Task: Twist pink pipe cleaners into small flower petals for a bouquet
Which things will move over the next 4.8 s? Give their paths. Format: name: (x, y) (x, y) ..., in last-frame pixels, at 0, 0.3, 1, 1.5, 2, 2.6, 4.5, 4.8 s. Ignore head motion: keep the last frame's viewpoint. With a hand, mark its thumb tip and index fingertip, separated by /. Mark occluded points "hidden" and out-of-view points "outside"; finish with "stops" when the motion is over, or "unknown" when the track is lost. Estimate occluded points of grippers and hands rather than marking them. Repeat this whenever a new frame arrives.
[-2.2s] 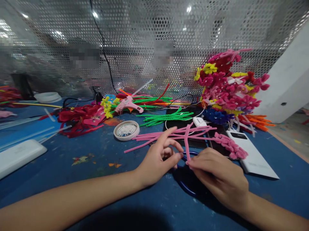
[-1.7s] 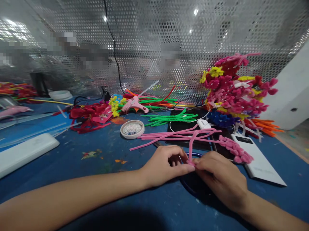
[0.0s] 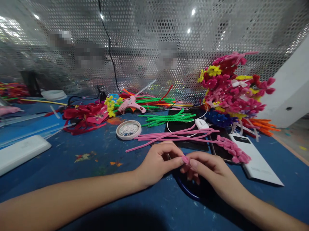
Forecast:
pink pipe cleaner twisted into a small flower: (186, 160) (185, 162) (194, 174) (202, 185) (191, 184) hidden (165, 200) (165, 202)
blue-handled scissors: (179, 172) (179, 172) (179, 172) (179, 172) (179, 172) (179, 172) outside outside
left hand: (187, 160)/(186, 162) (186, 160)/(186, 163) (183, 177)/(192, 174) (179, 174)/(183, 172) (190, 182)/(185, 190) (183, 184)/(189, 183) (165, 209)/(144, 186) (165, 210)/(145, 186)
right hand: (188, 162)/(181, 167) (186, 164)/(185, 171) (191, 170)/(198, 179) (190, 179)/(198, 184) (200, 190)/(199, 201) (198, 186)/(201, 185) outside outside

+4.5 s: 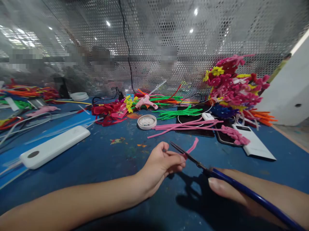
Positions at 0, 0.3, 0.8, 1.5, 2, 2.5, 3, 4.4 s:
pink pipe cleaner twisted into a small flower: (184, 156) (184, 158) (188, 160) (187, 158) (181, 144) (193, 174) (238, 134) hidden
blue-handled scissors: (209, 171) (209, 174) (216, 182) (211, 177) (215, 173) (210, 170) stops
short pink pipe cleaner offcut: (194, 146) (193, 148) (194, 152) (189, 146) (189, 146) (189, 146) (172, 143) hidden
left hand: (186, 159)/(169, 150) (185, 160)/(169, 151) (190, 162)/(174, 155) (187, 160)/(175, 156) (179, 148)/(182, 143) (195, 172)/(187, 161) (169, 153)/(174, 143) (179, 94)/(182, 86)
right hand: (210, 188)/(217, 199) (205, 185)/(223, 207) (207, 183)/(232, 217) (206, 167)/(222, 210) (216, 180)/(230, 186) (204, 174)/(196, 178) (238, 131)/(235, 124) (217, 146)/(214, 148)

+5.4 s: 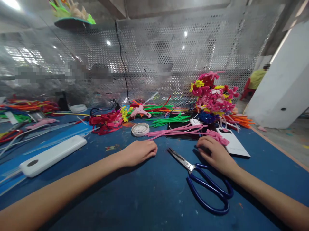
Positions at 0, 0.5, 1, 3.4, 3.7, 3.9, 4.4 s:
long pink pipe cleaner: hidden hidden (171, 130) (175, 144) (176, 139) (178, 137) (227, 140)
left hand: (156, 153)/(155, 156) (196, 177)/(196, 178) (171, 131)/(172, 128) (176, 140)/(174, 137) (177, 133)/(176, 129) (179, 131)/(179, 127) (197, 166)/(195, 146)
right hand: (200, 148)/(197, 148) (189, 159)/(186, 168) (243, 119)/(232, 128) unknown

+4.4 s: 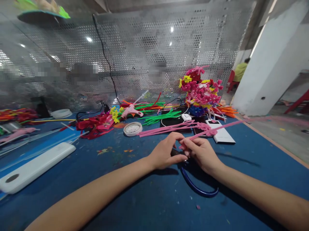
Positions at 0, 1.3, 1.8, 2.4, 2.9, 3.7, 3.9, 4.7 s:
long pink pipe cleaner: (212, 130) (222, 174) (219, 169) (219, 166) (221, 166) (212, 176) (214, 169) (216, 166)
left hand: (188, 157)/(186, 139) (180, 151)/(186, 148) (179, 145)/(182, 151) (173, 140)/(174, 143) (178, 143)/(185, 144) (185, 154)/(191, 146) (183, 150)/(189, 145) (180, 141)/(177, 143)
right hand: (183, 141)/(179, 149) (184, 147)/(180, 147) (182, 146)/(179, 147) (187, 142)/(183, 143) (185, 144)/(182, 145) (185, 143)/(187, 148) (186, 142)/(184, 146) (180, 146)/(180, 148)

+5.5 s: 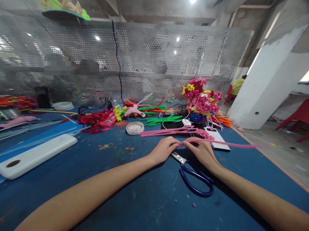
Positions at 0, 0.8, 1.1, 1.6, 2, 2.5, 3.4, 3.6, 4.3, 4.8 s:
long pink pipe cleaner: (212, 142) (187, 146) (188, 146) (199, 148) (206, 154) (212, 149) (208, 178) (197, 165) (164, 143) (173, 140)
left hand: (180, 144)/(183, 146) (178, 142)/(179, 147) (179, 143)/(180, 148) (180, 144)/(181, 148) (181, 143)/(179, 148) (180, 142)/(178, 147) (182, 156)/(186, 159) (184, 146)/(180, 148) (175, 130)/(171, 134) (179, 132)/(175, 134)
right hand: (184, 141)/(184, 145) (187, 149)/(181, 147) (183, 148)/(181, 147) (182, 145)/(183, 149) (182, 142)/(182, 144) (183, 146)/(180, 148) (189, 158)/(189, 158) (183, 149)/(184, 152) (172, 130)/(171, 133) (175, 128)/(176, 133)

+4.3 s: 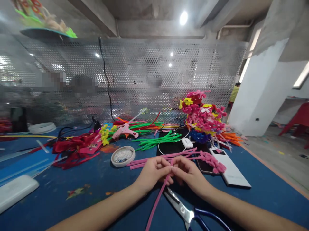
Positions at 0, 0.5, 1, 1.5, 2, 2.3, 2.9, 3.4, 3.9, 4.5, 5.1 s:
long pink pipe cleaner: (162, 189) (174, 180) (161, 179) (165, 182) (156, 187) (156, 187) (171, 182) (180, 184) (179, 184) (176, 173) (178, 167)
left hand: (177, 167)/(170, 169) (181, 167)/(176, 167) (177, 160)/(173, 164) (178, 161)/(175, 164) (177, 161)/(176, 165) (177, 161)/(176, 163) (179, 166)/(179, 168) (181, 168)/(182, 170) (177, 165)/(176, 164) (170, 155)/(166, 153) (172, 160)/(163, 156)
right hand: (172, 167)/(172, 168) (176, 161)/(178, 166) (177, 160)/(181, 165) (179, 160)/(178, 160) (180, 169)/(176, 169) (180, 167)/(176, 167) (180, 163)/(188, 165) (180, 164)/(186, 163) (179, 168)/(179, 168) (181, 181)/(188, 195) (180, 175)/(191, 189)

